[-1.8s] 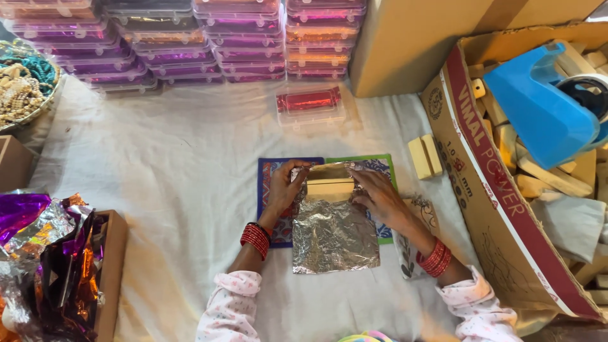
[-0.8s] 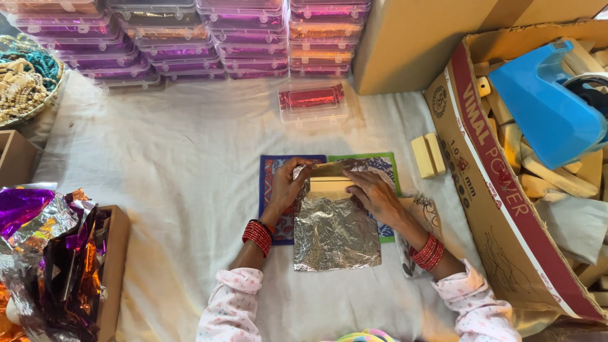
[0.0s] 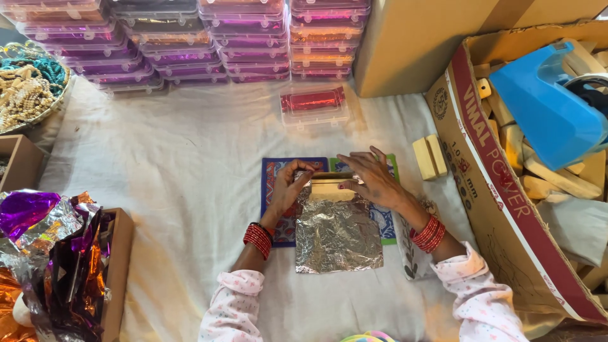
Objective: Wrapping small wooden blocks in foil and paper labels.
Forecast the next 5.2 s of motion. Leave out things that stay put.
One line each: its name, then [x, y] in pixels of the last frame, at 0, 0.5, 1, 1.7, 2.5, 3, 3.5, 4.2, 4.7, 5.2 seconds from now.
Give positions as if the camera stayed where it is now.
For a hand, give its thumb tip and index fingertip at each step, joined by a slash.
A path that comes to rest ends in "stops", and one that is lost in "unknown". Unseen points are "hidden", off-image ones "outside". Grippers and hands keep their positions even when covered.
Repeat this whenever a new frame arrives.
left hand: [311, 171]/[313, 170] [324, 184]/[319, 166] [322, 187]/[321, 178] [332, 188]/[328, 181] [331, 191]/[328, 186] [333, 202]/[329, 185] [331, 207]/[330, 184] [334, 214]/[332, 177] [337, 202]/[333, 183] [341, 210]/[335, 190]
right hand: [341, 189]/[340, 156] [341, 186]/[338, 173] [347, 189]/[338, 182] [348, 198]/[337, 183] [343, 192]/[335, 181] [341, 205]/[339, 184] [342, 210]/[341, 185] [352, 204]/[341, 189] [351, 205]/[354, 169] [348, 208]/[343, 189]

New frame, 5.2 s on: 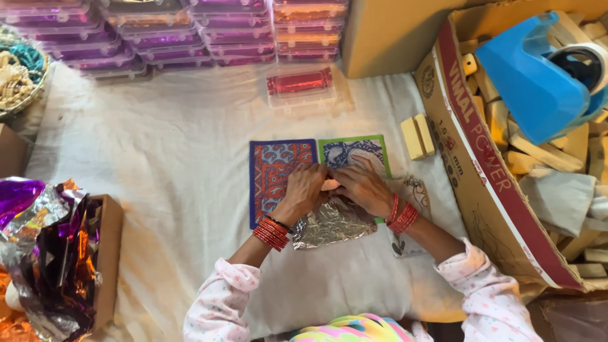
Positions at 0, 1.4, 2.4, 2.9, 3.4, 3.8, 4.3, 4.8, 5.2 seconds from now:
silver and copper foil sheet: [333, 216] [328, 225] [333, 235] [332, 241] [337, 243] [329, 228] [311, 125] [303, 117] [294, 107]
left hand: [331, 194]/[324, 175] [331, 215]/[327, 200] [323, 244]/[320, 235] [328, 258]/[322, 222] [327, 261]/[323, 234] [321, 246]/[317, 214] [293, 133]/[288, 122] [295, 124]/[290, 114] [278, 110]/[277, 108]
right hand: [337, 191]/[331, 173] [345, 208]/[335, 195] [344, 244]/[339, 217] [347, 254]/[343, 225] [348, 257]/[345, 231] [339, 239]/[339, 215] [325, 142]/[329, 120] [319, 129]/[320, 109] [322, 95]/[318, 80]

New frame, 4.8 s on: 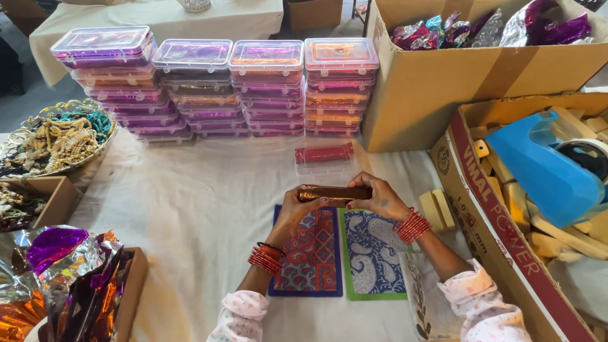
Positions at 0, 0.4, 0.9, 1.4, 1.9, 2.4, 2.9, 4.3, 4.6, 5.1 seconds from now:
silver and copper foil sheet: [333, 194] [325, 181] [299, 167] [301, 169] [321, 165] [329, 160] [328, 165] [334, 169] stops
clear plastic box with red foil packet: [326, 161] [326, 161] [327, 158] [329, 158] [336, 155] [337, 161] [338, 163] [338, 167] [334, 167] [330, 162]
left hand: [325, 200]/[320, 190] [309, 186]/[308, 183] [280, 175]/[279, 174] [281, 175]/[280, 175] [305, 165]/[304, 170] [320, 157]/[317, 163] [321, 161]/[302, 157] [316, 180]/[314, 169] [311, 191]/[314, 178] [316, 229]/[313, 205]
right hand: [348, 207]/[350, 188] [352, 174]/[348, 160] [358, 175]/[348, 166] [353, 170]/[349, 165] [351, 152]/[348, 136] [344, 170]/[335, 156] [346, 175]/[338, 161] [353, 193]/[336, 181] [358, 198]/[348, 185] [345, 191]/[342, 172]

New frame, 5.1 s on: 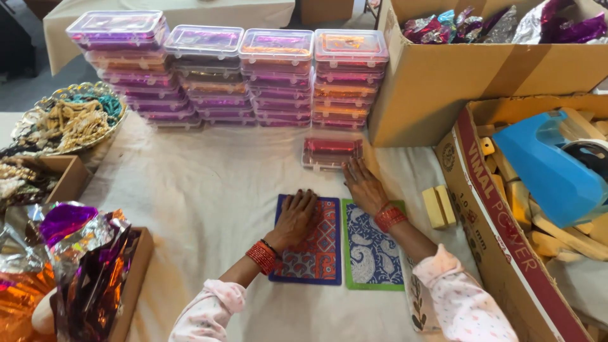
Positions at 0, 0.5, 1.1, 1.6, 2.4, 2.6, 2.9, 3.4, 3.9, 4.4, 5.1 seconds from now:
small pale wooden block: [433, 208] [433, 208] [433, 208] [433, 208] [361, 226] [351, 247] [352, 246] [345, 244] [345, 244] [335, 249] [318, 232]
small pale wooden block: [446, 205] [446, 205] [446, 205] [446, 205] [365, 215] [349, 233] stops
white cloth with leaf pattern: [425, 294] [425, 294] [425, 294] [425, 294] [425, 294] [425, 294] [438, 284] [438, 282] [435, 268] [291, 228] [330, 226]
left hand: [317, 218]/[314, 195] [264, 301]/[263, 275] [149, 339]/[146, 305] [315, 291]/[327, 268] [323, 253]/[329, 239] [327, 246]/[329, 233] [343, 240]/[348, 233] [377, 272]/[385, 268] [373, 265]/[379, 243] [263, 220]/[303, 205] [294, 225]/[332, 214]
right hand: [347, 182]/[345, 163] [358, 187]/[344, 166] [394, 228]/[387, 216] [435, 216]/[440, 188] [371, 239]/[360, 217] [387, 241]/[386, 213] [427, 278]/[448, 239] [429, 279]/[463, 248] [430, 266]/[433, 259] [345, 242]/[335, 222] [323, 244]/[327, 215]

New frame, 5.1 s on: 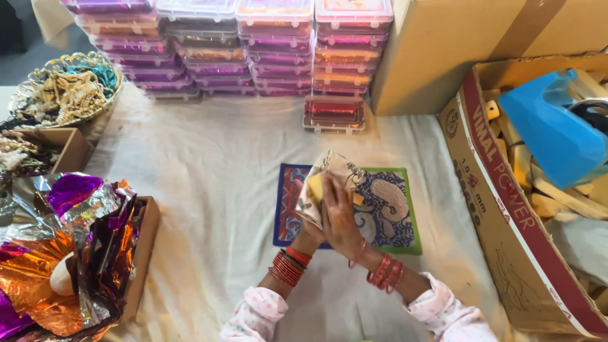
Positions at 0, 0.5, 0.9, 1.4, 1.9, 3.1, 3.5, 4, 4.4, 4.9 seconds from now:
small pale wooden block: [317, 187] [317, 195] [322, 188] [328, 186] [325, 188] [313, 192] [320, 178] [318, 179] [336, 152] [334, 152]
white cloth with leaf pattern: [328, 186] [314, 179] [318, 181] [323, 184] [322, 191] [320, 182] [319, 185] [316, 186] [330, 196] [326, 195]
left hand: [293, 184]/[330, 172] [298, 180]/[318, 172] [303, 185]/[323, 177] [310, 191]/[331, 187] [309, 193]/[330, 188] [298, 190]/[317, 193] [328, 209]/[320, 197] [323, 206]/[326, 189] [313, 192]/[334, 172] [320, 189]/[340, 178]
right hand: [322, 199]/[325, 171] [318, 214]/[319, 182] [323, 199]/[330, 169] [327, 202]/[339, 171] [325, 208]/[332, 176] [322, 215]/[323, 184] [326, 198]/[333, 166] [322, 201]/[330, 169] [339, 169]/[349, 139] [333, 174]/[344, 144]

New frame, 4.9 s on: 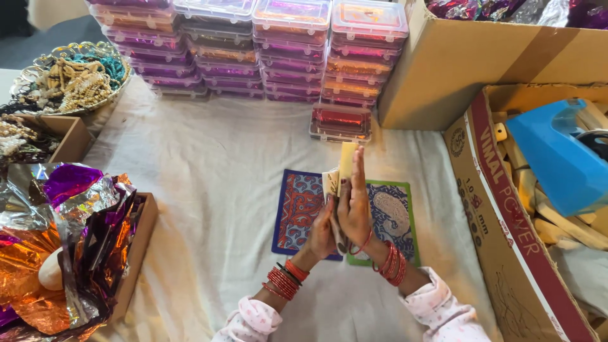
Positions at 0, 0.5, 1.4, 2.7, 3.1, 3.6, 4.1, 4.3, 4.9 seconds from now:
small pale wooden block: [347, 163] [347, 160] [340, 184] [338, 186] [358, 164] [329, 204] [327, 220] [348, 174] [356, 167]
white cloth with leaf pattern: [333, 205] [327, 198] [325, 187] [322, 192] [344, 209] [317, 189] [316, 190] [333, 202] [341, 207]
left hand: [327, 198]/[348, 188] [325, 195]/[345, 184] [323, 194]/[349, 194] [318, 193]/[347, 192] [333, 198]/[359, 192] [310, 191]/[334, 185] [302, 188]/[327, 181] [329, 203]/[350, 192] [333, 203]/[355, 194]
right hand: [343, 185]/[356, 156] [345, 181]/[358, 152] [337, 211]/[348, 181] [339, 214]/[347, 186] [357, 181]/[364, 152] [333, 226]/[331, 201] [333, 238]/[334, 210] [350, 196]/[356, 167] [354, 190]/[363, 161]

